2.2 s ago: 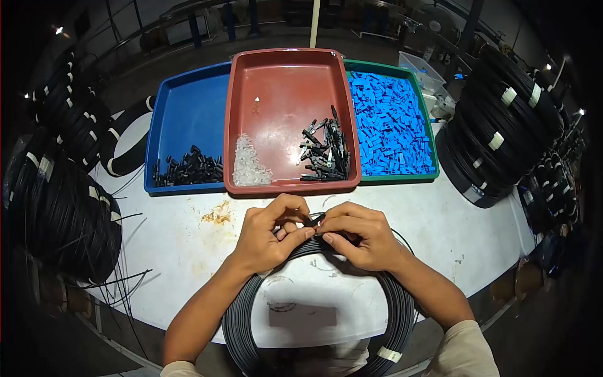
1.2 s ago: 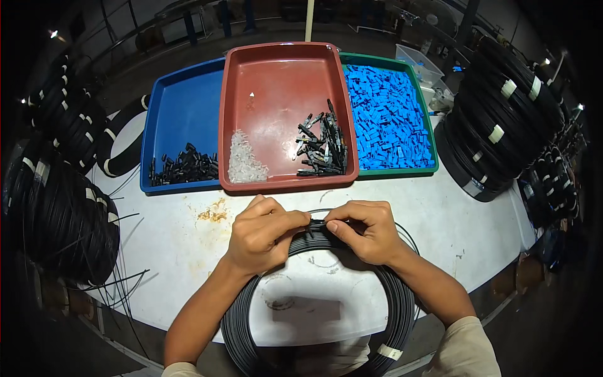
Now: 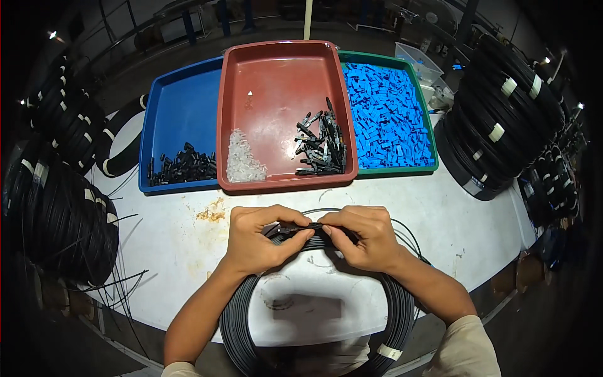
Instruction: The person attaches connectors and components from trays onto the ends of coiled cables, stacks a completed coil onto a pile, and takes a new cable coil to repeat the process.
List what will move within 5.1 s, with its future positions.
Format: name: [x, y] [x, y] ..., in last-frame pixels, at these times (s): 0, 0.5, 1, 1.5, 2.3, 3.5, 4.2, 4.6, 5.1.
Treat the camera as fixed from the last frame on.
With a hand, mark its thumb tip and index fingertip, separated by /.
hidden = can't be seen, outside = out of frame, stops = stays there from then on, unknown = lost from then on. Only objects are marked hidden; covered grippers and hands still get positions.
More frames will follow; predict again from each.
left hand: [308, 231]/[305, 221] [303, 231]/[296, 224] [308, 238]/[299, 233] [309, 240]/[304, 231] [315, 239]/[312, 227] [311, 237]/[306, 234] [315, 241]/[312, 238] stops

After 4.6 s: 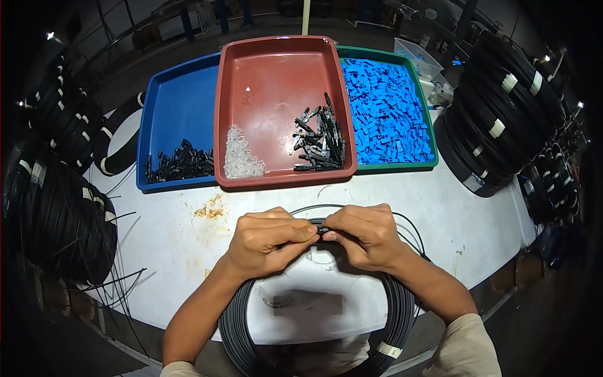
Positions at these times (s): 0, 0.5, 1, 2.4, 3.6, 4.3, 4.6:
black cable coil: [233, 320] [233, 320] [234, 319] [232, 317] [231, 308] stops
black connector body: [321, 229] [320, 226] [318, 220] [309, 230] [312, 235] stops
left hand: [313, 237]/[310, 234] [312, 238]/[309, 234] [301, 225]/[300, 217] [230, 161]/[237, 153] [253, 163]/[262, 163] [249, 160]/[256, 159] [261, 170]/[267, 168]
right hand: [327, 235]/[327, 227] [323, 235]/[327, 224] [334, 225]/[334, 215] [336, 233]/[321, 227] [341, 236]/[322, 229] stops

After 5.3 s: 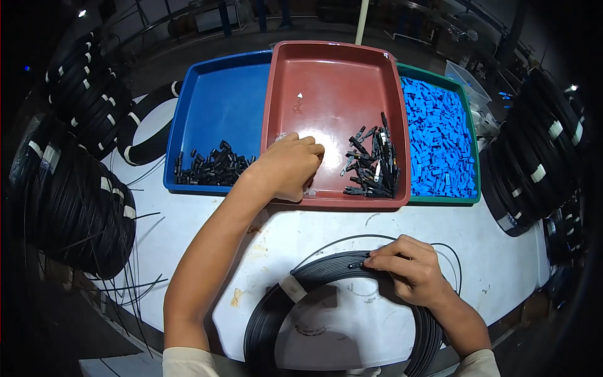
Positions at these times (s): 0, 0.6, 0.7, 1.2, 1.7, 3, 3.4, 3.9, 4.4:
black connector body: [357, 266] [356, 265] [356, 264] [363, 244] [371, 243] [366, 261] [362, 269] [361, 269] [356, 265]
small clear plastic cap: hidden hidden hidden [326, 189] [356, 243] [352, 266] [349, 272] [348, 271] [342, 265]
left hand: [299, 182]/[302, 183] [290, 165]/[290, 159] [294, 164]/[294, 157] [320, 185]/[327, 172] [345, 246]/[353, 231] [351, 271]/[358, 248] [349, 275]/[355, 264] [346, 272]/[355, 264] [339, 266]/[349, 261]
right hand: [385, 269]/[370, 262] [384, 267]/[369, 261] [383, 266]/[368, 261] [381, 252]/[374, 245] [389, 250]/[385, 239] [385, 257]/[385, 249] [382, 267]/[379, 260] [380, 267]/[378, 262] [373, 265]/[374, 258]

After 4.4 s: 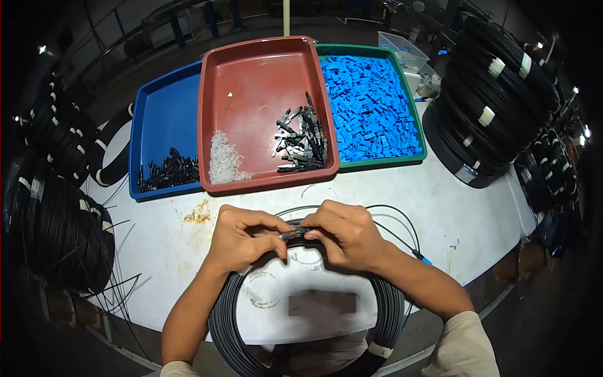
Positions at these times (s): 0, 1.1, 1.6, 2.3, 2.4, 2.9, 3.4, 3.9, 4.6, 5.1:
black cable coil: [223, 316] [234, 290] [234, 277] [258, 266] [257, 265] [261, 267] [259, 271] [229, 291] [221, 311] [219, 309]
black connector body: [294, 234] [281, 234] [284, 239] [285, 242] [283, 242] [285, 243] [288, 242] [296, 237] [300, 226] [298, 229]
blue connector housing: hidden hidden hidden hidden hidden hidden hidden hidden [262, 209] [273, 226]
left hand: [279, 237]/[287, 232] [273, 242]/[294, 199] [358, 136]/[360, 131] [364, 125]/[378, 122] [365, 122]/[377, 119] [382, 149]/[390, 147] [381, 150]/[391, 149] [355, 144]/[360, 128] [273, 219]/[274, 209] [287, 235]/[283, 227]
right hand: [310, 232]/[308, 225] [297, 233]/[294, 226] [304, 241]/[299, 233] [303, 243]/[299, 234] [303, 244]/[298, 234] [304, 244]/[297, 234] [301, 244]/[296, 233] [307, 241]/[307, 234] [319, 234]/[310, 223] [324, 240]/[305, 226]

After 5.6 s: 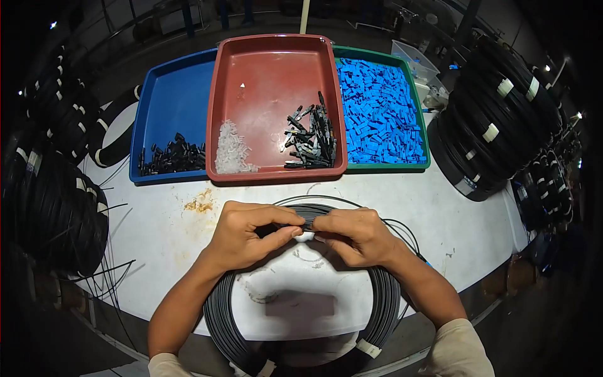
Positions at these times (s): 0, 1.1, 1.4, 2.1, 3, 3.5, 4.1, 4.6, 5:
black connector body: [309, 228] [303, 224] [308, 213] [310, 209] [314, 220] [311, 222] [309, 222] [309, 228] [308, 228]
blue connector housing: hidden [281, 218] [278, 211] [279, 212] [288, 224] [292, 225] [287, 224] [288, 233] [287, 233]
left hand: [294, 231]/[299, 218] [291, 229]/[287, 189] [284, 220]/[272, 205] [283, 220]/[280, 207] [289, 230]/[284, 194] [295, 234]/[294, 205] [291, 233]/[288, 216] [292, 240]/[287, 228] [292, 238]/[287, 226]
right hand: [323, 242]/[312, 225] [325, 241]/[308, 224] [328, 231]/[317, 215] [327, 215]/[323, 205] [323, 224]/[324, 201] [317, 232]/[330, 217] [322, 225]/[326, 217] [321, 229]/[325, 223] [323, 230]/[326, 224]

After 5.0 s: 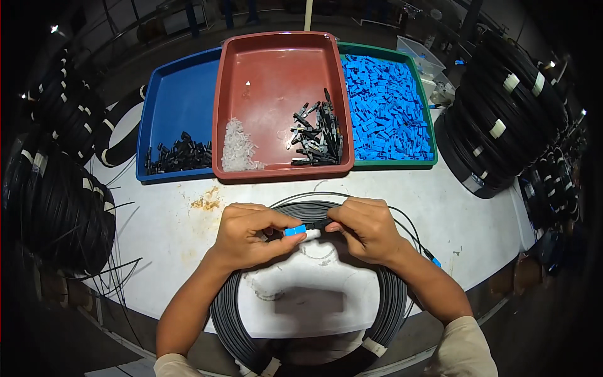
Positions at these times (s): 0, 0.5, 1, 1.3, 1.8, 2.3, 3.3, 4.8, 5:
left hand: [299, 235]/[295, 223] [303, 242]/[299, 230] [302, 243]/[300, 232] [302, 243]/[300, 230] [304, 238]/[303, 225] [306, 241]/[308, 233] [305, 243]/[306, 234] [310, 243]/[307, 238] [305, 243]/[310, 239]
right hand: [331, 228]/[334, 221] [328, 237]/[331, 235] [326, 235]/[331, 228] [329, 236]/[333, 230] [325, 234]/[335, 230] [333, 240]/[326, 232] [329, 236]/[324, 226] [330, 243]/[331, 240] [327, 241]/[327, 233]

